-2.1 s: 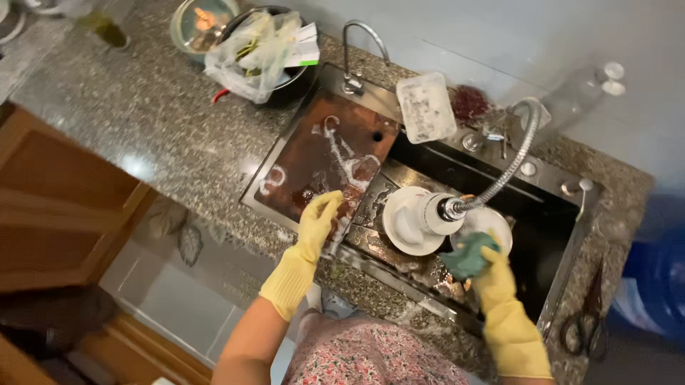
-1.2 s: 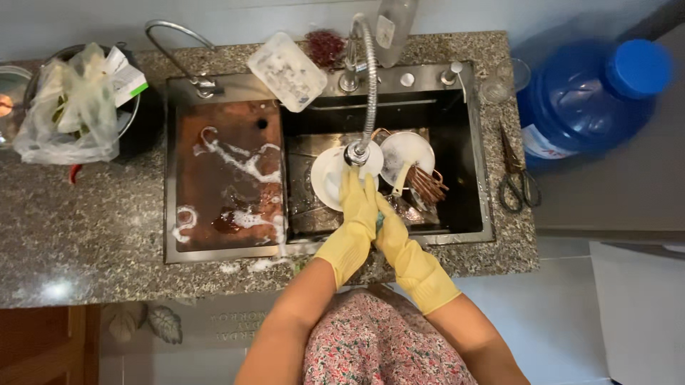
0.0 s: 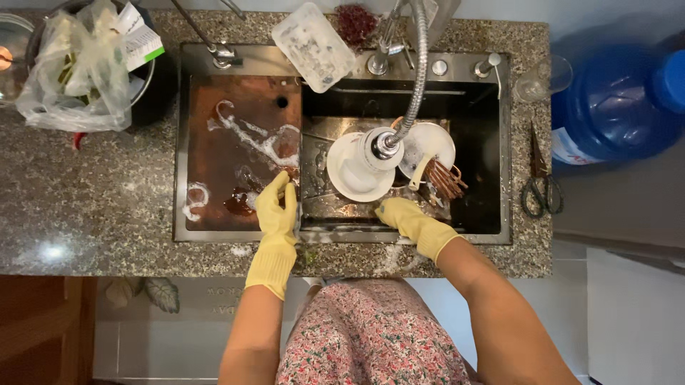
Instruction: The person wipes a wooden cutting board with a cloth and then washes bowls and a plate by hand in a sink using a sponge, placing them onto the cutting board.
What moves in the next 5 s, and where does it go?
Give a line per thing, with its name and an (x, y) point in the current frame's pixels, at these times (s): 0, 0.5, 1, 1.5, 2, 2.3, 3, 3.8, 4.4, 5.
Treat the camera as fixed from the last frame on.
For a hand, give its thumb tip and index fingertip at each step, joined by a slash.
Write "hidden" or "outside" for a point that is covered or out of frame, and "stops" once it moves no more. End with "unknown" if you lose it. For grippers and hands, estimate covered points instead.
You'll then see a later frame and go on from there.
teal cleaning cloth: hidden (394, 215) (324, 187) (238, 153) (321, 153) (205, 192) (208, 161) (259, 132) (314, 223) (301, 241)
left hand: (294, 184)/(287, 169) (233, 197)/(218, 179) (155, 217)/(146, 201) (199, 217)/(195, 201) (201, 216)/(196, 201) (200, 216)/(193, 198) (199, 214)/(191, 197) (197, 210)/(189, 193) (192, 208)/(193, 194) (190, 208)/(193, 193)
right hand: (373, 213)/(382, 216) (387, 221)/(377, 200) (173, 227)/(152, 208) (223, 160)/(225, 151) (312, 168)/(304, 154) (207, 230)/(191, 207) (213, 208)/(202, 187) (245, 139)/(248, 121) (292, 250)/(278, 232) (269, 266)/(262, 255)

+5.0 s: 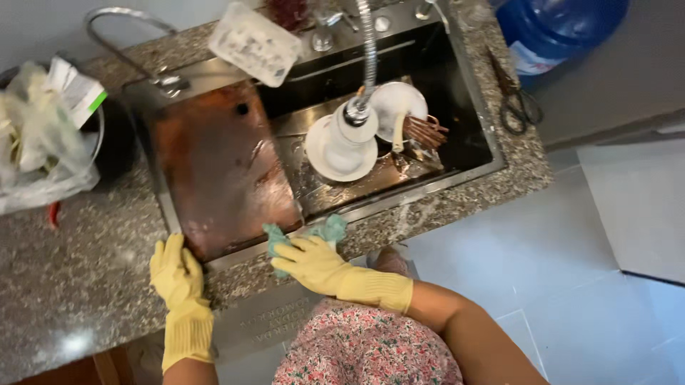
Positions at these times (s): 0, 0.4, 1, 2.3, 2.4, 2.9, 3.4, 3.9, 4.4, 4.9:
teal cleaning cloth: (305, 237) (454, 177) (475, 81) (485, 66) stops
left hand: (184, 246)/(181, 231) (183, 255)/(182, 244) (277, 195)/(256, 181) (208, 212)/(171, 213) (225, 211)/(218, 211) (325, 169)/(319, 168) (303, 157)/(300, 142) (302, 155)/(298, 144) (320, 130)/(320, 122) (330, 111)/(323, 113)
right hand: (283, 272)/(272, 264) (445, 197)/(436, 195) (480, 88)/(478, 71) (423, 175)/(425, 155) (426, 175)/(427, 155) (431, 165)/(435, 153) (376, 145)/(382, 132) (359, 155)/(367, 151) (373, 134)/(370, 133) (371, 123)/(369, 126)

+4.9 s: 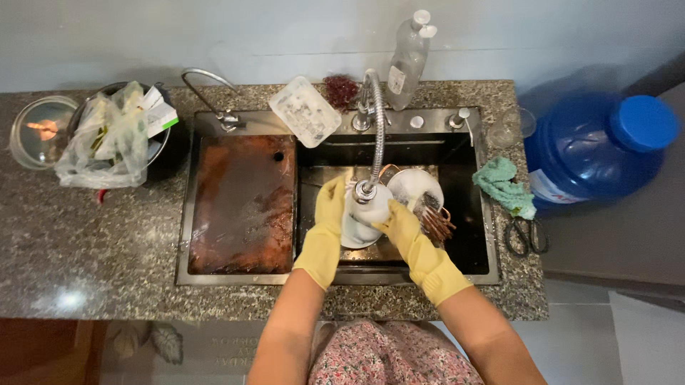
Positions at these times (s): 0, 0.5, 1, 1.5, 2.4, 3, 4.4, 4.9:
small white bowl: (370, 206) (363, 207) (358, 215) (354, 216) (360, 206) (353, 216) (358, 211) (355, 219)
left hand: (347, 184)/(344, 182) (352, 199)/(354, 197) (351, 203)/(340, 187) (349, 205)/(342, 209) (367, 206)/(360, 220) (347, 205)/(338, 201) (376, 205)/(354, 197) (352, 200)/(357, 189)
right hand: (383, 203)/(382, 204) (380, 192)/(368, 196) (365, 221)/(366, 194) (359, 225)/(367, 200) (367, 204)/(369, 182) (354, 222)/(362, 200) (368, 204)/(360, 199) (362, 213)/(363, 204)

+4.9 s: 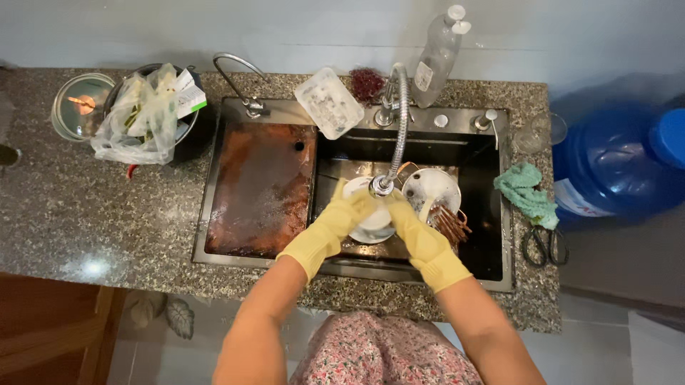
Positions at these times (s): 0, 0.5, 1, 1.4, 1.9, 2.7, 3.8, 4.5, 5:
small white bowl: (374, 212) (370, 197) (375, 196) (378, 205) (380, 202) (383, 209) (367, 205) (382, 196) (377, 200)
left hand: (372, 193)/(378, 183) (365, 213)/(369, 209) (374, 222)/(380, 213) (371, 211)/(372, 203) (371, 191)/(369, 186) (388, 230)/(401, 217) (360, 195)/(354, 188) (375, 206)/(366, 203) (380, 200)/(368, 190)
right hand: (381, 207)/(383, 198) (375, 205)/(379, 195) (382, 200)/(392, 189) (389, 197)/(388, 192) (406, 205)/(399, 205) (380, 193)/(379, 184) (376, 204)/(382, 191) (390, 197)/(395, 191) (383, 197)/(384, 189)

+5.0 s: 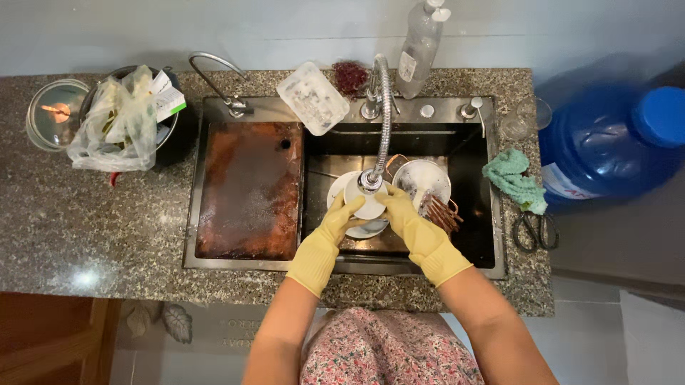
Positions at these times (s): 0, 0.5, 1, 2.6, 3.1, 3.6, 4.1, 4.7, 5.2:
small white bowl: (366, 198) (344, 196) (252, 182) (243, 186) stops
small white bowl: (371, 226) (371, 226) (371, 208) (370, 215) (368, 214) (369, 208) (355, 204) (364, 214) (373, 215)
left hand: (368, 197)/(356, 188) (334, 215)/(330, 173) (242, 180)/(231, 183) (373, 209)/(372, 194) (363, 226)/(379, 214) (384, 219)/(386, 207) (363, 213)/(349, 201) (370, 215)/(366, 205) (368, 232)/(386, 212)
right hand: (371, 194)/(372, 186) (348, 219)/(365, 214) (364, 206)/(368, 208) (361, 206)/(358, 195) (378, 197)/(372, 192) (374, 198)/(373, 194) (358, 202)/(362, 198) (353, 201)/(357, 202) (369, 192)/(367, 189)

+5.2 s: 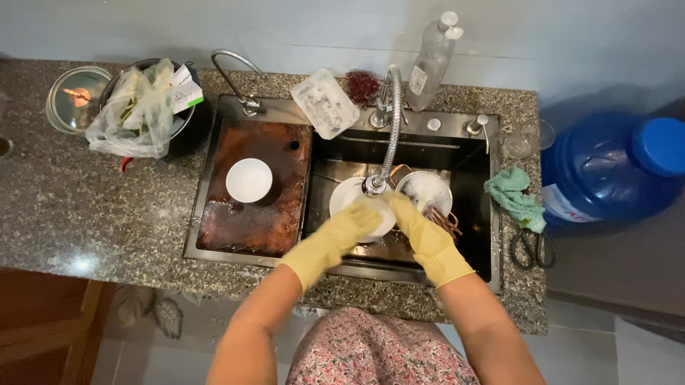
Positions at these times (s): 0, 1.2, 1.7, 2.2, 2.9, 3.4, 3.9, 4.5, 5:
small white bowl: (376, 216) (364, 197) (368, 199) (368, 198) (375, 206) (405, 185) (372, 203) (357, 203) (292, 169)
left hand: (368, 236)/(387, 218) (355, 202)/(352, 196) (358, 208)/(353, 207) (359, 206)/(352, 205) (357, 200)/(352, 200) (360, 180)/(368, 176) (355, 195)/(347, 188) (343, 209)/(344, 181) (276, 187)/(267, 156)
right hand: (373, 196)/(370, 194) (375, 199)/(380, 190) (379, 196)/(385, 192) (383, 198)/(385, 191) (382, 206)/(392, 201) (419, 184)/(424, 183) (383, 195)/(384, 191) (364, 210)/(364, 205) (352, 209)/(365, 216)

